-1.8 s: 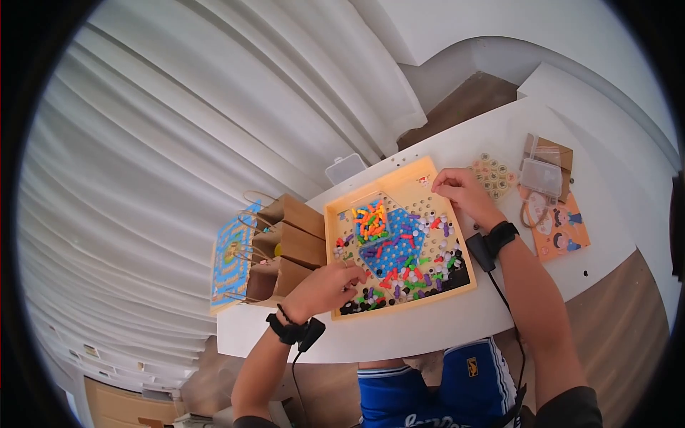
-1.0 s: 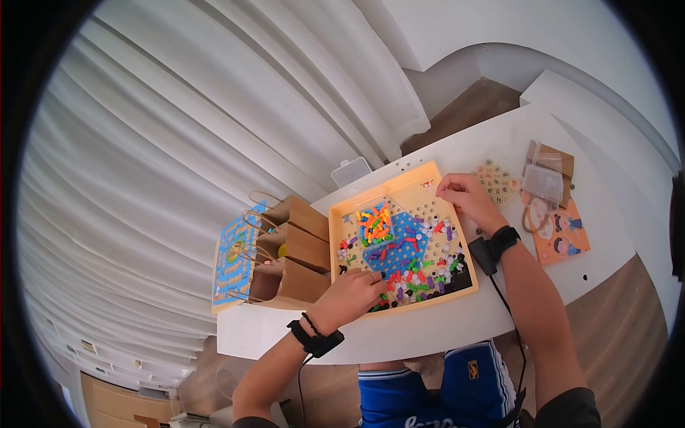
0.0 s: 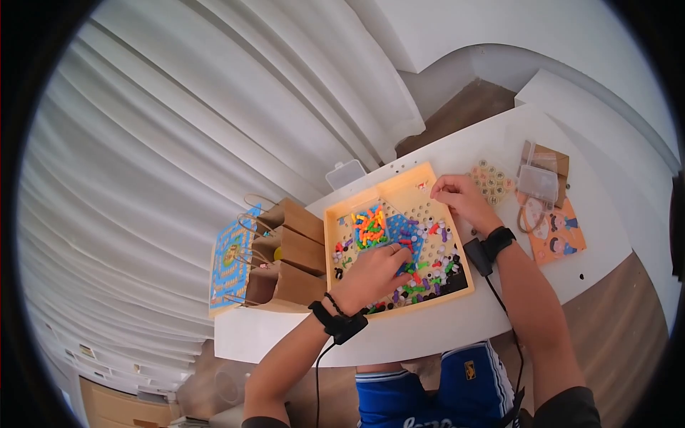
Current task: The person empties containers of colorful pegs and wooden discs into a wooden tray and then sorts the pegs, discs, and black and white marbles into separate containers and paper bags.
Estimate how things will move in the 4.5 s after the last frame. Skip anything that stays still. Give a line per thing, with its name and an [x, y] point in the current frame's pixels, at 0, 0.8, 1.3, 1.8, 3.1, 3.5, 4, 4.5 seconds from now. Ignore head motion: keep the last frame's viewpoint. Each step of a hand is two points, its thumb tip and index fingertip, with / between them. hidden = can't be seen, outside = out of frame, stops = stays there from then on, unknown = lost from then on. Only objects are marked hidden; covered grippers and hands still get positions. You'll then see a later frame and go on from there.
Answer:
small bunch of green pegs: hidden hidden hidden hidden [417, 287] [419, 288] [411, 285] [392, 258]
left hand: [405, 273]/[404, 261] [413, 269]/[413, 258] [399, 258]/[401, 250] [415, 265]/[419, 253] [410, 287]/[415, 279] [414, 291]/[418, 282] [405, 291]/[409, 280] [390, 266]/[391, 257]

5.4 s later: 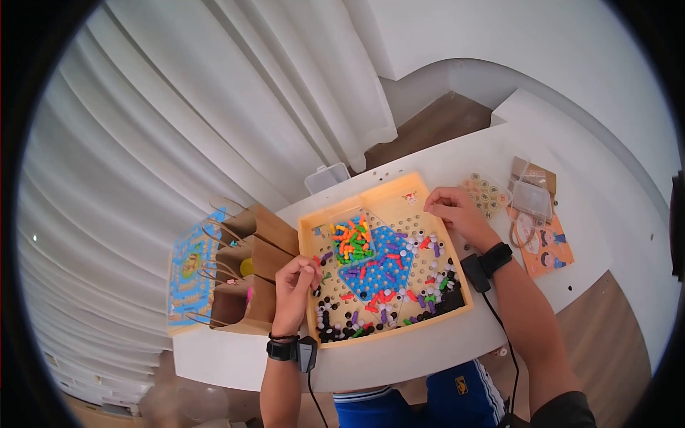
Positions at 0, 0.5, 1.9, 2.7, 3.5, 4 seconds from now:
green peg: [359, 332] [359, 332] [359, 332] [358, 332] [372, 270] hidden
left hand: [311, 264]/[317, 273] [294, 273]/[313, 290] [300, 274]/[311, 293] [301, 275]/[312, 293] [288, 273]/[305, 289] [286, 275]/[302, 284]
right hand: [430, 210]/[428, 213] [431, 240]/[425, 237] [401, 279]/[398, 274] [351, 336]/[343, 331] [366, 279]/[366, 271] [395, 303]/[391, 299]

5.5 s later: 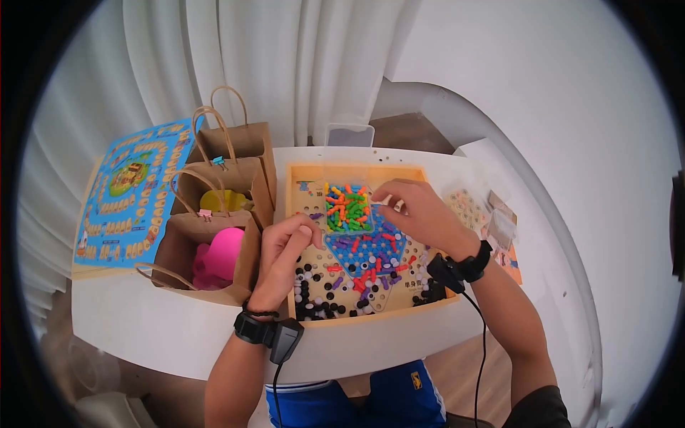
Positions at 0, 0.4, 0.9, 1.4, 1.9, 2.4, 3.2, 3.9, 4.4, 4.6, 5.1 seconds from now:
small bunch of red pegs: hidden hidden hidden hidden [388, 238] [388, 238] [390, 240] [399, 240] [403, 245] [383, 213] hidden
right hand: [382, 210]/[380, 204] [389, 302]/[385, 305] [381, 293]/[362, 302] [391, 266]/[364, 266] [399, 272]/[393, 263] [408, 257]/[405, 251] [396, 246]/[392, 235] [403, 245]/[401, 239] [405, 250]/[403, 243] [387, 229]/[387, 222] [411, 252]/[410, 246]

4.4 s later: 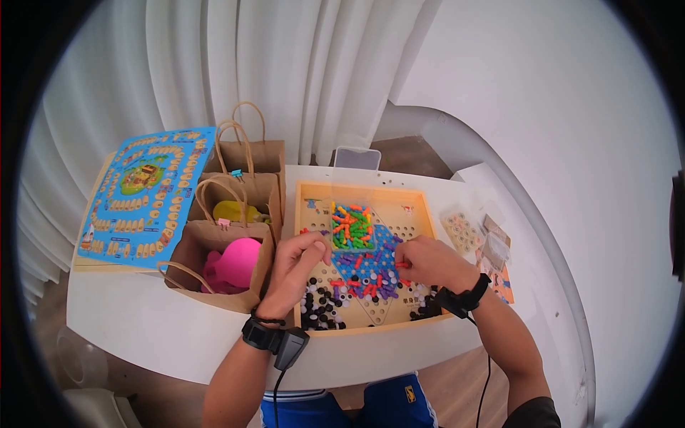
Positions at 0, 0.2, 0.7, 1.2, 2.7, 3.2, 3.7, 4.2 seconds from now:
small bunch of red pegs: [404, 263] [387, 233] hidden hidden hidden hidden hidden hidden
small bunch of red pegs: hidden hidden [370, 290] [370, 290] [370, 290] [369, 288] [369, 289] [354, 287]
right hand: [405, 268]/[404, 262] [390, 248]/[390, 241] [411, 270]/[409, 264] [403, 281]/[402, 275] [389, 247]/[386, 239] [378, 291]/[374, 284] [381, 293]/[379, 284] [362, 291]/[360, 281]

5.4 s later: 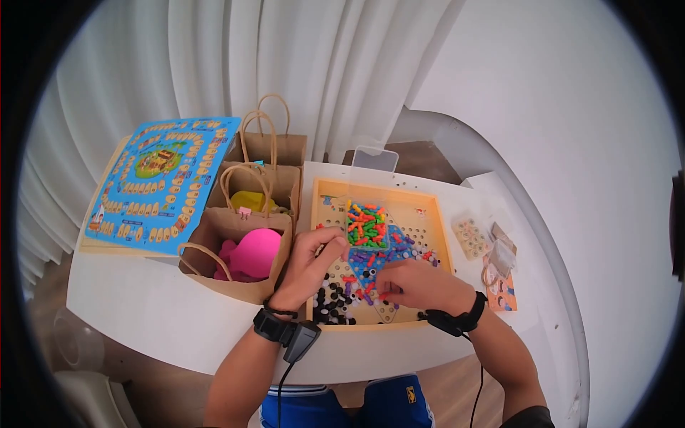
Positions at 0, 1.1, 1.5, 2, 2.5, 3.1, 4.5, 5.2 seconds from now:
right hand: [391, 298]/[386, 292] [398, 235]/[396, 226] [396, 247]/[395, 239] [388, 262]/[386, 255] [389, 266]/[387, 261] [426, 234]/[420, 229] [383, 269]/[380, 263] [362, 272]/[358, 264]

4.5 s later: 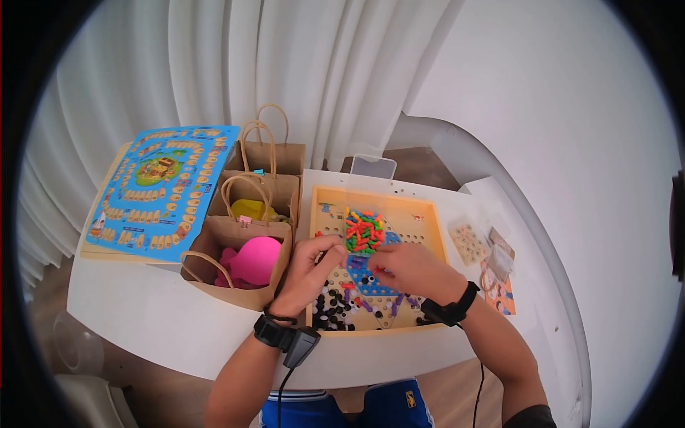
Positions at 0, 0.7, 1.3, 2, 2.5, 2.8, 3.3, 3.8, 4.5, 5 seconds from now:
right hand: [381, 275]/[378, 269] [360, 279]/[356, 271] [364, 289]/[356, 283] [360, 300]/[356, 299] [381, 226]/[376, 218] [442, 224]/[437, 223] [457, 230]/[452, 229] [451, 234]/[447, 234] stops

